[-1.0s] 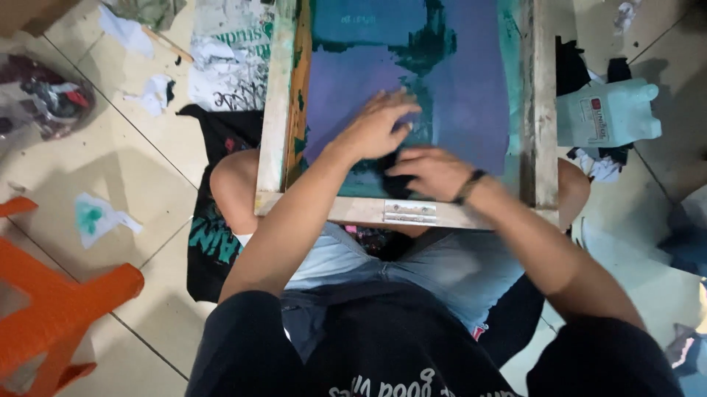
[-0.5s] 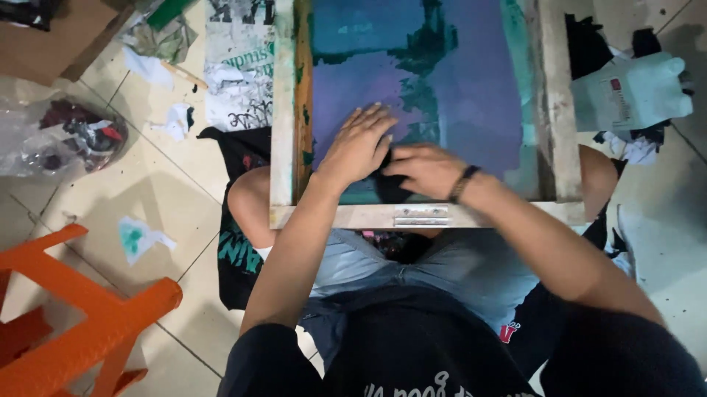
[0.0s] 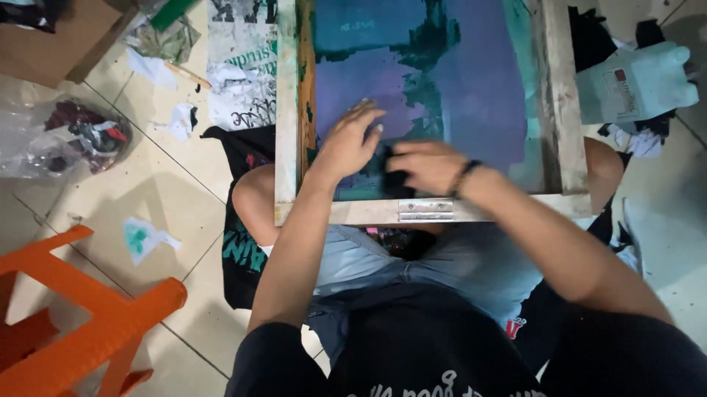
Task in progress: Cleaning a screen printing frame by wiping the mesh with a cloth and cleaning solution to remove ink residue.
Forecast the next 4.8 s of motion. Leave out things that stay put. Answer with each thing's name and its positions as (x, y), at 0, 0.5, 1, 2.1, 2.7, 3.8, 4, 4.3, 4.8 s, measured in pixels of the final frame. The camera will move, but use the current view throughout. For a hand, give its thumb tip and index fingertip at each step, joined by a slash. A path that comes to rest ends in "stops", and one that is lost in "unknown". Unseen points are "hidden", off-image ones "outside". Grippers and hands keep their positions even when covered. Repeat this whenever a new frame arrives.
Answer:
black cleaning cloth: (397, 176) (400, 174) (390, 175) (437, 169) (378, 180) (376, 172) (420, 172) (366, 176) (364, 177)
left hand: (378, 129)/(386, 111) (371, 125)/(380, 112) (354, 113)/(365, 99) (384, 132)/(382, 115) (380, 132)/(383, 114) (366, 174)/(363, 147) (365, 172)/(363, 147) (343, 166)/(356, 143) (346, 161)/(353, 143)
right hand: (406, 182)/(387, 169) (413, 185)/(398, 173) (402, 186)/(387, 179) (453, 183)/(435, 172) (386, 184)/(374, 176) (393, 178)/(377, 167) (436, 180)/(420, 173) (380, 186)/(367, 180) (371, 188)/(357, 177)

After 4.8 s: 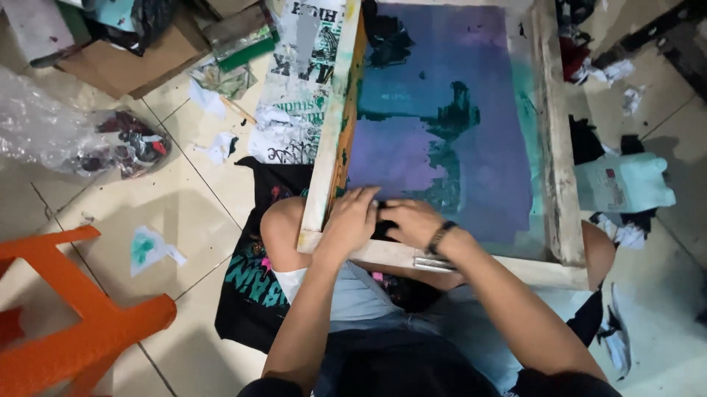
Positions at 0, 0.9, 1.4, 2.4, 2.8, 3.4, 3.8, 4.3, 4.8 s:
black cleaning cloth: (382, 222) (380, 222) (382, 222) (383, 221) (425, 225) (378, 221) (373, 222) (380, 220) (380, 219)
right hand: (387, 232)/(376, 221) (384, 231)/(375, 223) (382, 229)/(372, 218) (392, 237)/(378, 226) (432, 236)/(420, 224) (389, 235)/(376, 225) (378, 230)/(367, 225) (388, 231)/(373, 220) (393, 229)/(387, 226)

